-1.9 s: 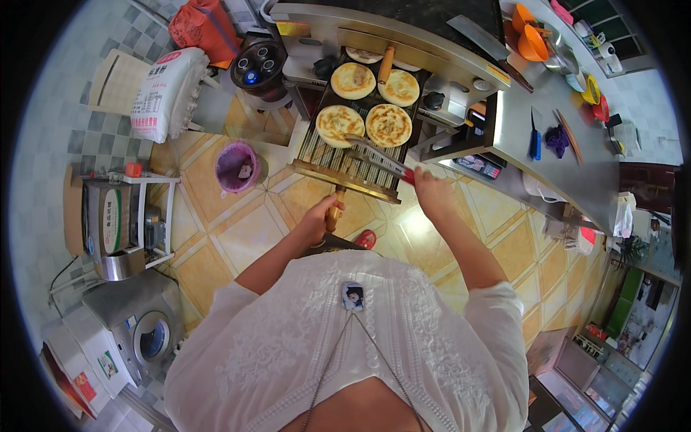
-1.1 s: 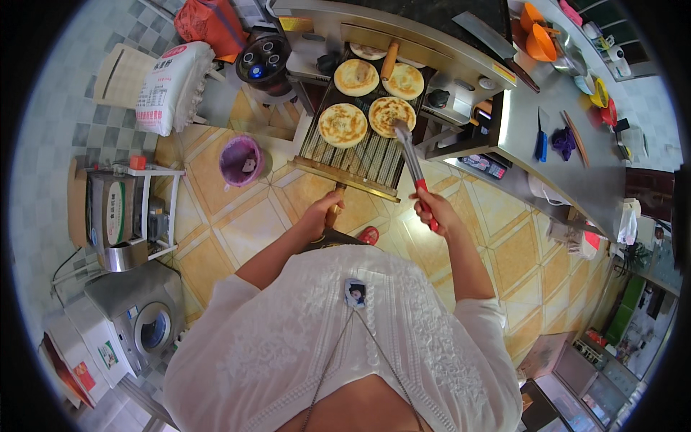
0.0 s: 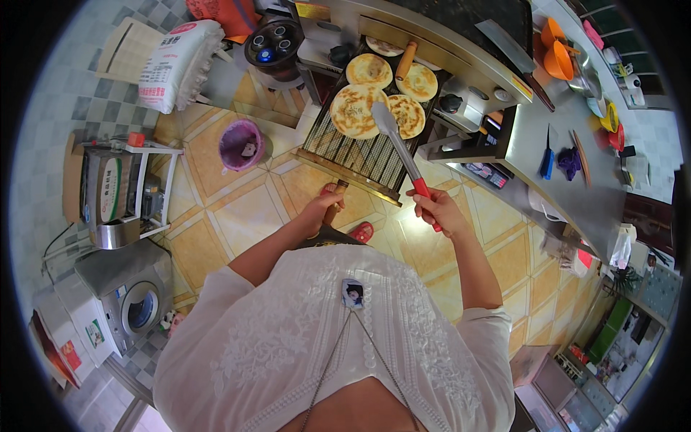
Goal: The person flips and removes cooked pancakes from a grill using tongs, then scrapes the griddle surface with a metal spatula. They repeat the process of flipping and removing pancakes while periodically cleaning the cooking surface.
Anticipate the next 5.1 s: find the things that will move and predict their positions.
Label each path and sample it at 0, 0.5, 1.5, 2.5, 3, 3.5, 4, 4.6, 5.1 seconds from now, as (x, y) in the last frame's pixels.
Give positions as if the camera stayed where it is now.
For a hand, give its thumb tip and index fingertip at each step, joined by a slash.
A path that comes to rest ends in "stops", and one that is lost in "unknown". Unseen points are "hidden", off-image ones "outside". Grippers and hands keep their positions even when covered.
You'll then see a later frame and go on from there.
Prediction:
metal tongs with red handles: (406, 162) (382, 156) (416, 181) (411, 192) (401, 161) (413, 371) outside (428, 256) (417, 127)
wire oven rack with wooden handle: (365, 132) (368, 134) (371, 127) (369, 130) (368, 127) (370, 118) (377, 128) (368, 118) (371, 130)
round golden pancake: (358, 111) (345, 118) (399, 103) (414, 124) (404, 114) (461, 374) outside hidden hidden
round golden pancake: (403, 117) (403, 117) (403, 117) (403, 118) (392, 111) (459, 362) outside hidden hidden
left hand: (339, 195)/(341, 207) (339, 193)/(340, 205) (341, 192)/(340, 203) (342, 194)/(339, 206) (336, 193)/(337, 204) (337, 161)/(335, 164) (344, 154)/(342, 157) (348, 187)/(343, 190) (348, 207)/(343, 210)
right hand: (416, 196)/(412, 194) (397, 175)/(389, 184) (420, 200)/(410, 212) (411, 210)/(401, 222) (396, 181)/(387, 188) (388, 376)/(383, 368) outside (416, 282)/(402, 283) (410, 147)/(401, 155)

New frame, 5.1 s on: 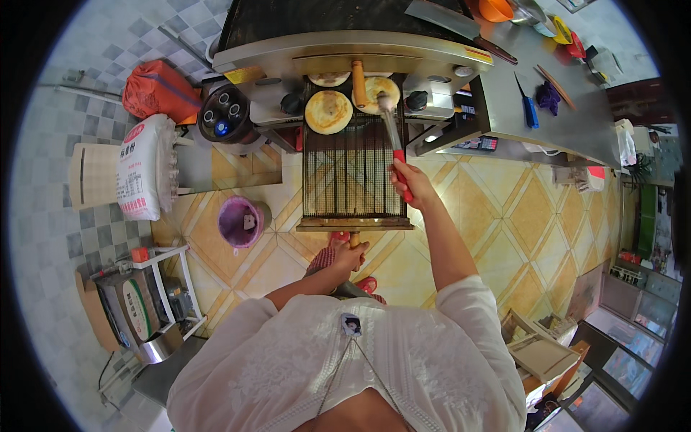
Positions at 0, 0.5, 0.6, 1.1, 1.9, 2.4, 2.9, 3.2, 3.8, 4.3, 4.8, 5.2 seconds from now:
metal tongs with red handles: (395, 144) (391, 175) (388, 158) (385, 200) (385, 192) (393, 200) (493, 392) (484, 424) (426, 232) (388, 128) (392, 208) (361, 128)
wire oven rack with wooden handle: (353, 162) (352, 160) (356, 160) (355, 160) (355, 162) (352, 162) (341, 142) (357, 140) (349, 162) (355, 170) (359, 169) (361, 172)
round golden pancake: (377, 95) (317, 172) (317, 172) (317, 172) (319, 183) (359, 190) (534, 390) outside hidden hidden hidden hidden
round golden pancake: (328, 112) (328, 112) (328, 112) (328, 178) (325, 181) (338, 177) (533, 381) outside hidden hidden hidden hidden
round golden pancake: (378, 73) (378, 73) (378, 73) (378, 73) (378, 73) (378, 73) (378, 73) (378, 73) (378, 73) (379, 87) (342, 162) (342, 171)
left hand: (366, 244)/(362, 248) (371, 245)/(367, 251) (370, 245)/(366, 251) (371, 245)/(367, 251) (370, 249)/(365, 252) (359, 242)/(357, 247) (338, 208)/(333, 215) (344, 202)/(339, 208) (358, 240)/(355, 247) (373, 261)/(369, 270) (376, 263)/(372, 269) (376, 267)/(373, 273)
right hand: (397, 165)/(393, 177) (405, 205)/(411, 213) (398, 180)/(399, 193) (423, 215)/(431, 211) (408, 206)/(418, 218) (418, 226)/(419, 237) (474, 401)/(465, 396) (489, 423)/(486, 415) (429, 258)/(422, 265) (395, 146)/(388, 155) (418, 230)/(429, 220) (378, 145)/(372, 157)

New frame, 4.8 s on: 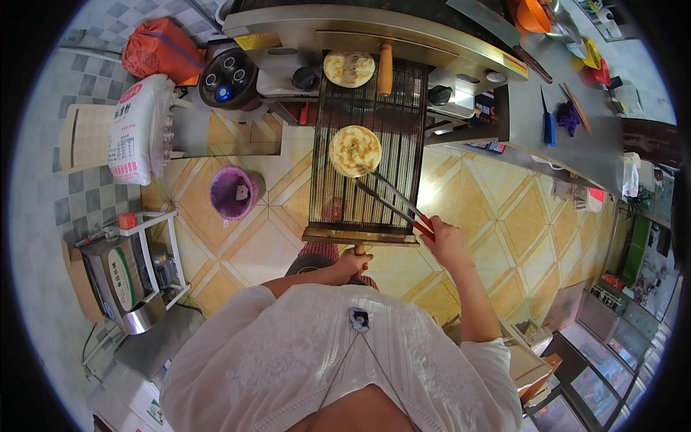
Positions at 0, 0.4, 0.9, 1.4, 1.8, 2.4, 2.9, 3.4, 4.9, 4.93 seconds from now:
metal tongs with red handles: (399, 205) (380, 115) (403, 203) (401, 203) (401, 187) (446, 414) (480, 401) (502, 298) (414, 191) (414, 190)
wire oven rack with wooden handle: (368, 156) (369, 158) (367, 149) (369, 152) (361, 153) (370, 147) (364, 140) (370, 93) hidden hidden
wire oven rack with wooden handle: (387, 44) (387, 44) (387, 44) (387, 44) (387, 44) (387, 44) (387, 44) (387, 44) (384, 156) (382, 156)
round golden pancake: (355, 150) (353, 158) (353, 158) (351, 158) (359, 138) (480, 399) (446, 419) stops
round golden pancake: (349, 68) (351, 67) (367, 152) (356, 153) (367, 135) (484, 407) outside stops
left hand: (372, 256)/(367, 261) (371, 258)/(366, 263) (372, 253)/(367, 257) (371, 254)/(365, 258) (363, 252)/(359, 252) (347, 204)/(339, 210) (342, 195)/(334, 198) (377, 136)/(371, 143) (373, 244)/(371, 251) (373, 244)/(371, 251)
right hand: (423, 232)/(435, 224) (396, 137)/(386, 148) (418, 229)/(414, 237) (417, 225)/(413, 237) (413, 220)/(408, 227) (431, 415)/(426, 411) (478, 399)/(475, 393) (493, 311)/(482, 309) (427, 214)/(422, 224) (424, 214)/(420, 223)

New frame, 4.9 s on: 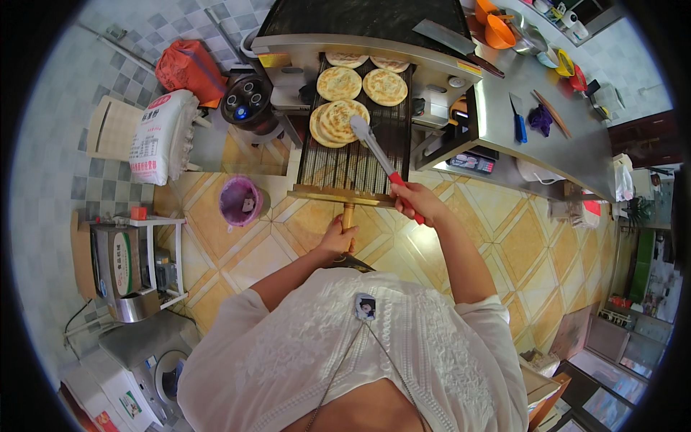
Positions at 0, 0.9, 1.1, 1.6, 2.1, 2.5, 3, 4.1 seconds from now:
metal tongs with red handles: (384, 165) (396, 164) (395, 153) (421, 154) (470, 394) outside (471, 239) (369, 140)
wire oven rack with wooden handle: (354, 132) (360, 135) (360, 133) (367, 139) (374, 161) (380, 159) (376, 148) (354, 140)
round golden pancake: (345, 121) (363, 126) (363, 114) (406, 103) (513, 382) outside hidden hidden
round golden pancake: (328, 127) (355, 147) (354, 131) (388, 113) (510, 377) outside hidden hidden
round golden pancake: (384, 87) (384, 87) (384, 87) (384, 87) (384, 87) (384, 87) (384, 87) (343, 87)
left hand: (356, 227)/(354, 235) (354, 228)/(352, 236) (353, 228)/(351, 233) (349, 227)/(348, 232) (349, 199)/(346, 205) (353, 193)/(351, 199) (356, 221)/(351, 227) (360, 247)/(354, 258)
right hand: (393, 184)/(393, 197) (432, 189)/(434, 189) (425, 175)/(428, 176) (428, 183)/(417, 191) (447, 399)/(444, 393) outside (468, 261)/(455, 262) (373, 154)/(372, 168)

